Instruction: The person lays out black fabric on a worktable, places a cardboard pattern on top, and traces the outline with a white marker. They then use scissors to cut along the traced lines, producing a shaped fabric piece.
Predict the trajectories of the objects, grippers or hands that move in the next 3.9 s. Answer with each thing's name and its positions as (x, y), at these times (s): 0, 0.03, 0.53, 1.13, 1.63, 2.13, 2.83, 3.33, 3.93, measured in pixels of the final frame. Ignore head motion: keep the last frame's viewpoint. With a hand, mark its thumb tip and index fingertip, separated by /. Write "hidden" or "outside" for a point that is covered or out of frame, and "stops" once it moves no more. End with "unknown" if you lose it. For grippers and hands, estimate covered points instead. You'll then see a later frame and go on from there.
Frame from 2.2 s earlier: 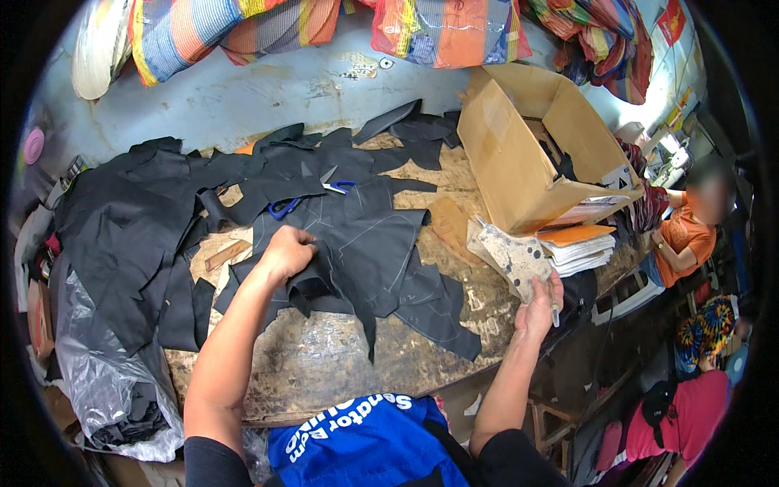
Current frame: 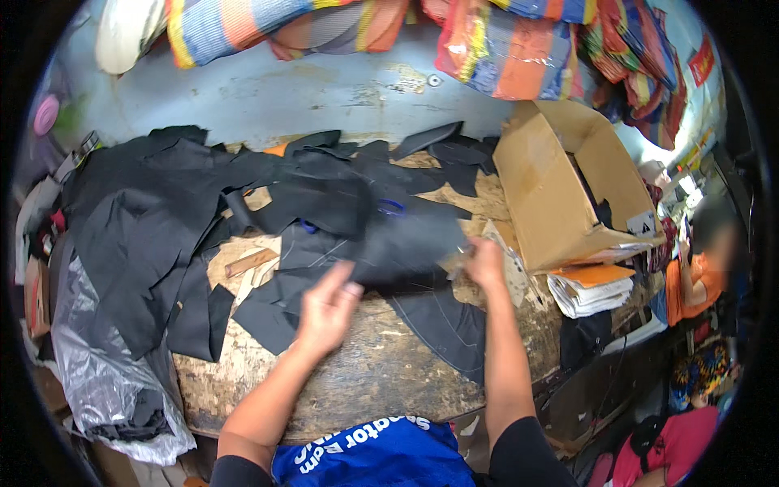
white marker pen: hidden hidden (403, 357) (441, 332) (403, 337) (406, 322) (413, 292) (413, 365) (412, 372)
black fabric piece with traced outlines: (383, 262) (384, 270) (351, 290) (362, 284) (369, 285) (411, 261) (394, 230) (386, 252) (386, 252)
long black fabric strip: (292, 205) (292, 205) (292, 205) (292, 205) (292, 205) (292, 205) (251, 200) (315, 327) (315, 327)
left hand: (350, 288)/(352, 266) (378, 305)/(378, 279) (362, 287)/(337, 258) (344, 281)/(309, 257) (316, 305)/(298, 295) (392, 287)/(398, 268) (240, 224)/(245, 187) (274, 316)/(256, 275) (198, 255)/(150, 234)
right hand: (466, 251)/(461, 240) (471, 251)/(467, 239) (381, 360)/(393, 323) (428, 324)/(431, 298) (379, 368)/(385, 311) (389, 313)/(409, 287) (394, 290)/(408, 260) (387, 364)/(405, 337) (391, 372)/(401, 343)

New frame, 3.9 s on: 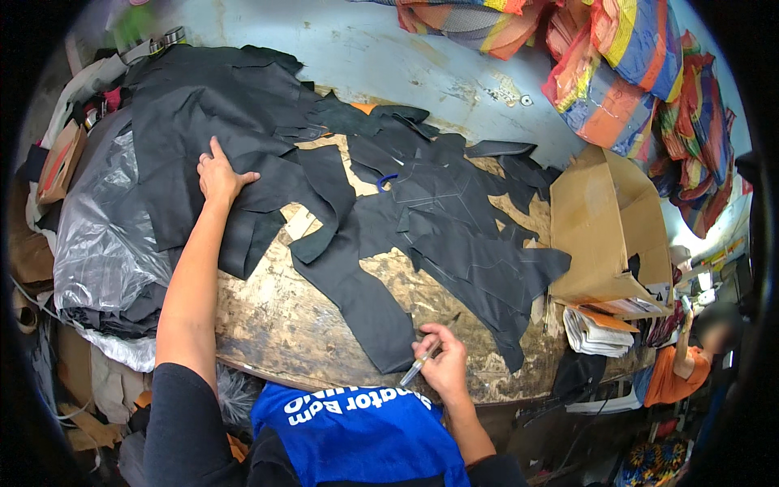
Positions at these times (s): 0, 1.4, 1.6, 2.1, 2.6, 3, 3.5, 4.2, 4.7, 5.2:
white marker pen: (426, 354) (503, 339) (470, 339) (452, 329) (447, 323) (444, 319) (443, 313) (419, 375) (476, 357) (549, 339)
long black fabric strip: (347, 280) (374, 290) (339, 302) (342, 333) (341, 328) (339, 327) (337, 324) (341, 323) (359, 303) (369, 246)
slotted cardboard pattern: (298, 225) (298, 225) (298, 225) (298, 225) (293, 208) (289, 194) (300, 179) (407, 311) (452, 315) (526, 230)
narrow straight cardboard pattern: (317, 196) (317, 196) (317, 196) (322, 202) (309, 186) (304, 165) (322, 147) (341, 213) stops
left hand: (253, 178)/(211, 141) (227, 164)/(206, 150) (174, 175)/(163, 161) (314, 219)/(298, 176) (300, 209)/(290, 160) (303, 182)/(297, 174) (308, 155)/(319, 148) (416, 372)/(426, 327) (308, 285)/(297, 272) (218, 225)/(213, 180)
right hand: (407, 348)/(426, 323) (489, 323)/(499, 308) (452, 330)/(463, 318) (430, 324)/(452, 316) (429, 316)/(447, 310) (427, 312)/(446, 306) (424, 308)/(444, 302) (405, 365)/(416, 345) (471, 343)/(481, 348) (531, 284)/(538, 285)

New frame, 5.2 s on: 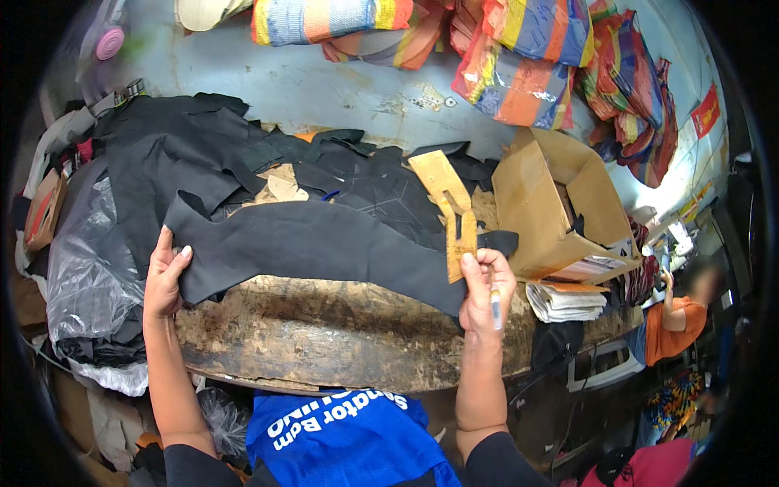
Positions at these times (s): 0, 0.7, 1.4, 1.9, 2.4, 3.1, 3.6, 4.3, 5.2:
white marker pen: (495, 304) (445, 354) (445, 349) (413, 318) (424, 353) (431, 357) (422, 354) (480, 341) (375, 301)
long black fabric strip: (304, 241) (307, 317) (300, 319) stops
slotted cardboard pattern: (448, 209) (415, 298) (408, 299) (371, 318) (374, 327) (380, 328) (370, 324) (371, 326) (343, 321)
left hand: (188, 249)/(181, 213) (241, 308)/(234, 293) (213, 292)/(204, 280) (343, 344)/(344, 334) (360, 351)/(364, 323) (361, 334)/(365, 323) (389, 382)/(384, 359) (390, 384)/(382, 340) (393, 386)/(387, 345)
right hand: (464, 257)/(473, 256) (431, 324)/(438, 323) (438, 318)/(441, 316) (392, 301)/(389, 283) (403, 347)/(416, 330) (413, 337)/(427, 327) (399, 331)/(407, 317) (470, 311)/(455, 304) (341, 318)/(342, 319)

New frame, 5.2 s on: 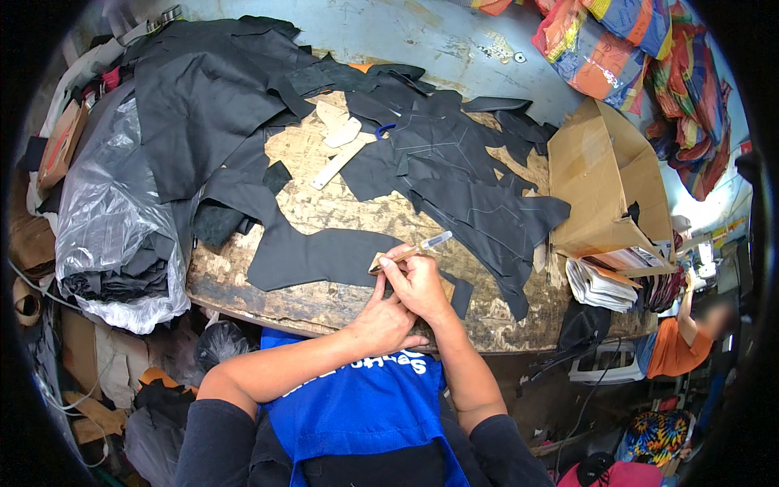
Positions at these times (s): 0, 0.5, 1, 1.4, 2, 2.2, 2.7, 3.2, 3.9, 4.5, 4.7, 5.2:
white marker pen: (421, 247) (414, 232) (464, 257) (491, 281) (468, 295) (420, 277) (407, 272) (487, 298) (487, 276) (447, 260) (455, 260) (469, 274)
slotted cardboard pattern: (387, 264) (382, 264) (402, 267) (411, 273) (412, 275) (408, 268) (421, 276) (429, 284) (412, 273) (403, 269) stops
left hand: (423, 341)/(424, 297) (419, 344)/(420, 297) (427, 341)/(425, 287) (429, 338)/(429, 286) (452, 253)/(429, 261) (449, 238)/(423, 256) (451, 237)/(425, 256) (449, 277)/(431, 255) (423, 328)/(422, 290) (425, 337)/(430, 303) (427, 337)/(429, 294) (429, 336)/(430, 294)
right hand: (383, 260)/(383, 262) (385, 241)/(387, 243) (433, 257)/(434, 261) (461, 275)/(461, 279) (432, 293)/(431, 296) (389, 278)/(390, 278) (379, 273)/(382, 269) (455, 297)/(457, 299) (462, 281)/(461, 287) (421, 264)/(421, 263) (430, 261)/(430, 264) (441, 274)/(442, 277)

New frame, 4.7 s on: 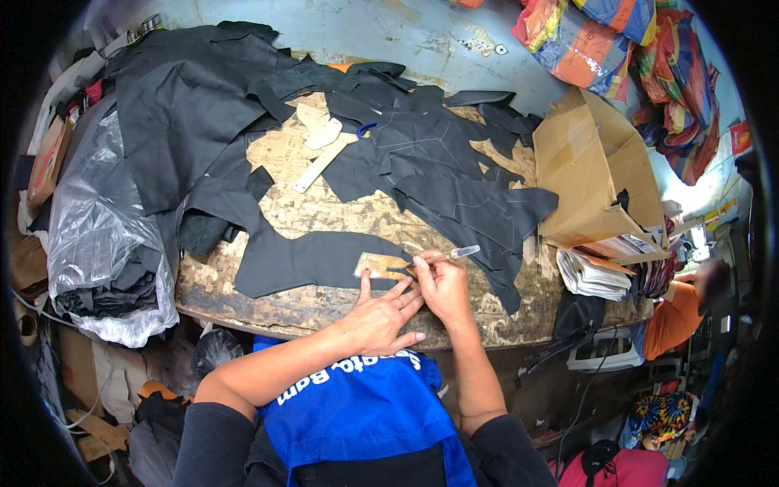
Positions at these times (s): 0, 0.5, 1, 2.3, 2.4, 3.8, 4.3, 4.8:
white marker pen: (443, 257) (457, 270) (395, 257) (302, 248) (292, 249) (320, 213) (380, 226) (360, 243)
slotted cardboard pattern: (392, 268) (395, 268) (377, 266) (270, 271) (268, 273) (286, 260) (292, 260) (293, 265)
left hand: (419, 336)/(419, 292) (421, 335)/(420, 292) (416, 340)/(413, 306) (343, 325)/(324, 282) (343, 326)/(324, 282) (339, 321)/(322, 274) (336, 314)/(321, 271) (333, 247)/(324, 253)
right hand: (417, 259)/(418, 262) (430, 271)/(430, 275) (387, 266)/(391, 264) (277, 269)/(279, 272) (267, 271)/(272, 274) (294, 232)/(302, 235) (345, 233)/(348, 241) (324, 267)/(329, 270)

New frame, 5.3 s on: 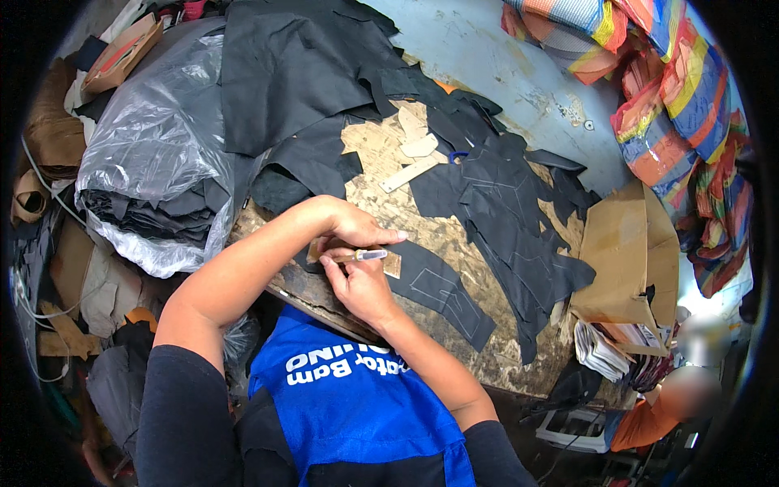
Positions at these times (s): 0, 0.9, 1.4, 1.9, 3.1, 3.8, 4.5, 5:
white marker pen: (355, 256) (442, 280) (433, 303) (425, 300) (429, 303) (421, 242) (404, 240) (440, 263)
slotted cardboard pattern: (355, 256) (316, 259) (356, 255) (355, 254) (355, 253) (347, 255) (348, 256) (354, 258)
left hand: (404, 240)/(372, 254) (344, 320)/(336, 277) (382, 324)/(376, 274) (381, 319)/(377, 275) (381, 320)/(380, 280) stops
right hand: (329, 260)/(330, 258) (406, 260)/(405, 256) (413, 270)/(419, 258) (404, 277)/(408, 265) (404, 275)/(410, 263) (380, 238)/(377, 241) (379, 239)/(383, 245) (408, 254)/(409, 257)

